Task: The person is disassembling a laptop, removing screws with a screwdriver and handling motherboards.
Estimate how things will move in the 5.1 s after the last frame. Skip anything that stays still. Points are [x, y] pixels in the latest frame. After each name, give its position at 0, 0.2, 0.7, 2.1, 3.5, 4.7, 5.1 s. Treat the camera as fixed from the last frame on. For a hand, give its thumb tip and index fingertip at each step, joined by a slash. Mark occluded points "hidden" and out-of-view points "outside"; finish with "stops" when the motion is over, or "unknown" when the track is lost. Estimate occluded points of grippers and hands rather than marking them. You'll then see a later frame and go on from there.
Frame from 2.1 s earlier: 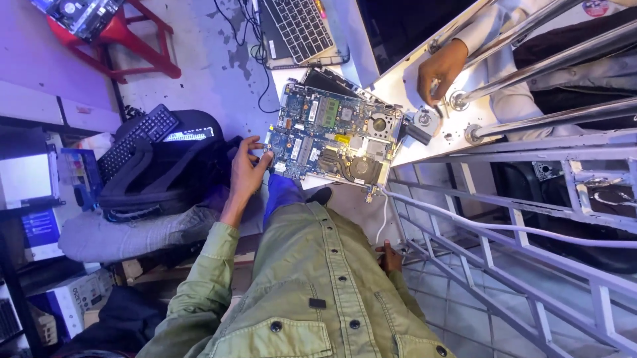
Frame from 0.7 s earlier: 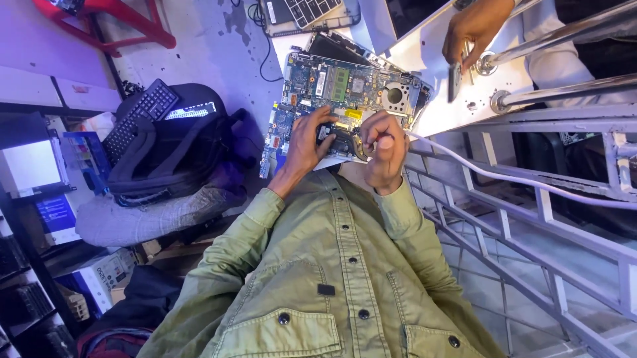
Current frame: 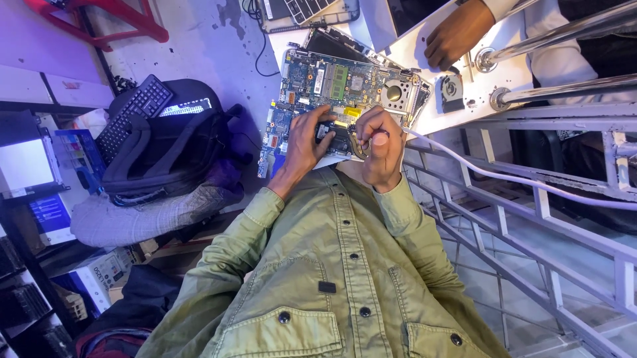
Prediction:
loose blue laptop motherboard: [323, 145] [324, 146] [322, 143] [329, 145] [330, 145] [335, 141] [336, 140]
red-handled screwdriver: [372, 138] [375, 130] hidden [346, 124] [365, 133] [383, 130] [381, 121]
left hand: [334, 134]/[331, 108] [335, 134]/[332, 110] [334, 134]/[334, 115] [336, 126]/[328, 134] [349, 133]/[351, 124] [362, 134]/[362, 128] [361, 126]/[354, 128]
right hand: [384, 133]/[366, 139] [389, 130]/[362, 133] [359, 130]/[344, 144] [346, 128]/[327, 115] [375, 131]/[357, 131] [395, 125]/[373, 129] [396, 108]/[372, 111]

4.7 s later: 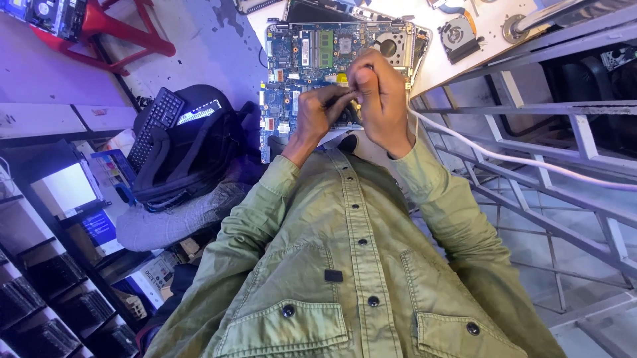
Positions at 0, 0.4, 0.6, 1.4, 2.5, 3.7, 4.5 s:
red-handled screwdriver: [358, 82] [351, 71] [358, 74] [339, 94] [362, 104] hidden hidden
left hand: [353, 97]/[353, 92] [351, 90]/[344, 93] [349, 97]/[351, 88] [348, 103]/[346, 99] [351, 110]/[356, 104] [351, 110]/[351, 108] [340, 111]/[334, 117]
right hand: [367, 72]/[351, 84] [361, 50]/[343, 63] [368, 48]/[341, 78] [345, 82]/[323, 64] [368, 94]/[347, 89] [355, 88]/[349, 108] [334, 99]/[312, 81]

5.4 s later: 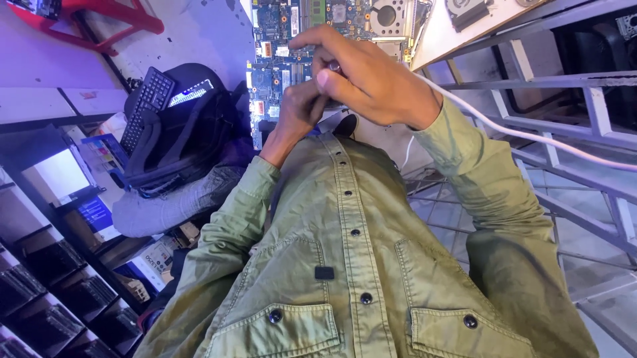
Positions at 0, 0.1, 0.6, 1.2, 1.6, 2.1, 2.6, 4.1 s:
red-handled screwdriver: [331, 70] [332, 69] hidden hidden hidden [294, 75] hidden [312, 49]
left hand: [328, 89]/[322, 101] [322, 88]/[320, 97] [312, 87]/[321, 85] [311, 88]/[305, 100] [307, 83]/[288, 69] [307, 85]/[289, 75] [309, 82]/[297, 83] [314, 75]/[313, 91]
right hand: [319, 71]/[296, 50] [321, 72]/[298, 54] [309, 63]/[295, 59] [304, 66]/[298, 73] [285, 76]/[274, 78] [285, 95]/[264, 47] [280, 95]/[267, 77] [300, 50]/[297, 56]

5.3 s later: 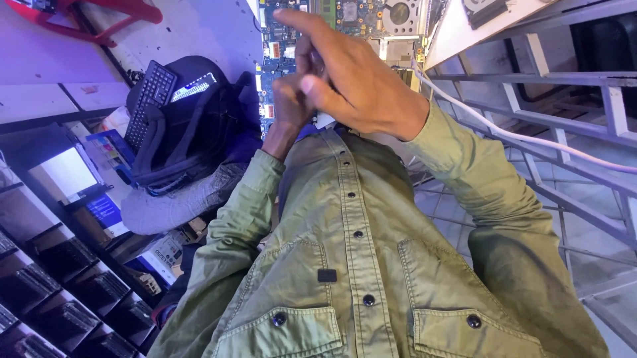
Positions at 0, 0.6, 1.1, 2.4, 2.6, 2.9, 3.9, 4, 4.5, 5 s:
loose blue laptop motherboard: [326, 87] [328, 87] [325, 88] [327, 89] [327, 87] [329, 87] [334, 81] [335, 82] [333, 90] [256, 138]
black cooling fan with heatsink pipe: hidden hidden hidden [362, 81] [374, 78] [377, 83] [415, 91] [434, 117] [495, 148] [473, 116]
red-handled screwdriver: hidden hidden hidden [366, 68] [387, 64] [387, 76] [479, 93] [486, 117] [487, 174] [470, 161]
left hand: [318, 78]/[306, 101] [322, 77]/[316, 88] [321, 74]/[319, 83] [332, 84]/[332, 64] [333, 72]/[338, 47] [345, 78]/[352, 66] [335, 111]/[324, 46] [328, 120]/[324, 55] [325, 122]/[322, 64] [274, 144]/[236, 107]
right hand: [303, 78]/[282, 20] [308, 72]/[287, 56] [310, 77]/[290, 58] [350, 89]/[358, 74] [359, 86]/[371, 71] [365, 88]/[375, 64] [450, 96]/[458, 106] [464, 117]/[474, 122] [511, 136]/[494, 146] [488, 114]/[472, 129]

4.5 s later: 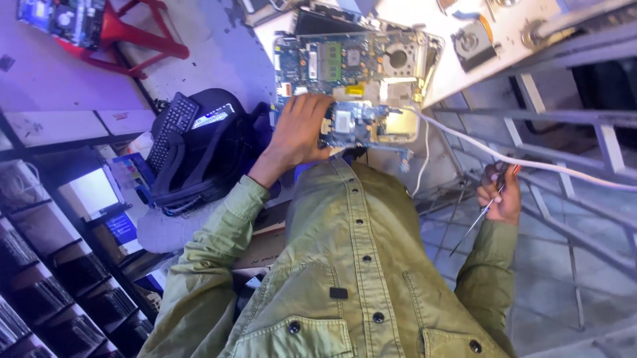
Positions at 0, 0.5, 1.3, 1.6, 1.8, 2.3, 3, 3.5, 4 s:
loose blue laptop motherboard: [340, 122] [269, 164] [230, 195] [209, 216] [210, 211] [239, 257] [303, 296] [296, 309] [292, 304]
black cooling fan with heatsink pipe: [497, 179] [475, 148] [432, 181] [408, 197] [415, 206] [363, 220] [318, 263] [309, 267] [299, 264]
red-handled screwdriver: [490, 204] [474, 191] [436, 199] [411, 205] [419, 207] [405, 215] [337, 259] [354, 274] [474, 246]
left hand: [333, 151]/[330, 100] [285, 170]/[252, 136] [214, 191]/[217, 191] [187, 215]/[191, 214] [189, 211]/[194, 212] [238, 238]/[248, 249] [313, 275]/[316, 278] [307, 286]/[312, 288] [298, 282]/[307, 282]
right hand: [512, 168]/[496, 177] [489, 146]/[474, 160] [442, 171]/[430, 186] [417, 194]/[400, 206] [431, 195]/[417, 200] [386, 219]/[393, 206] [319, 271]/[321, 262] [335, 276]/[330, 269] [456, 234]/[444, 228]

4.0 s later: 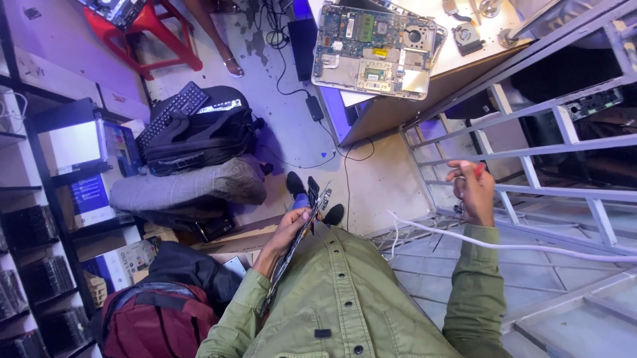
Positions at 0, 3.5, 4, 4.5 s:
loose blue laptop motherboard: [299, 237] [255, 243] [252, 263] [261, 259]
black cooling fan with heatsink pipe: [313, 193] [281, 207] [279, 228] [287, 232]
red-handled screwdriver: [478, 173] hidden hidden [626, 269]
white metal grille gate: [532, 154] hidden hidden [472, 265]
left hand: [310, 210]/[317, 216] [269, 226]/[269, 232] [266, 245]/[267, 248] [272, 252]/[271, 253]

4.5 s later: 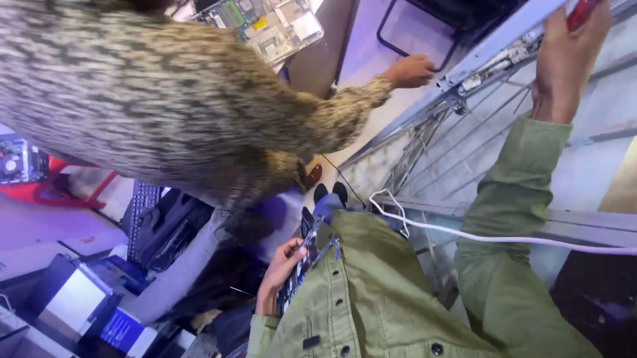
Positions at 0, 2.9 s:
loose blue laptop motherboard: [304, 261] [202, 190]
black cooling fan with heatsink pipe: [307, 223] [191, 150]
left hand: [307, 248]/[308, 251] [195, 167]/[207, 172]

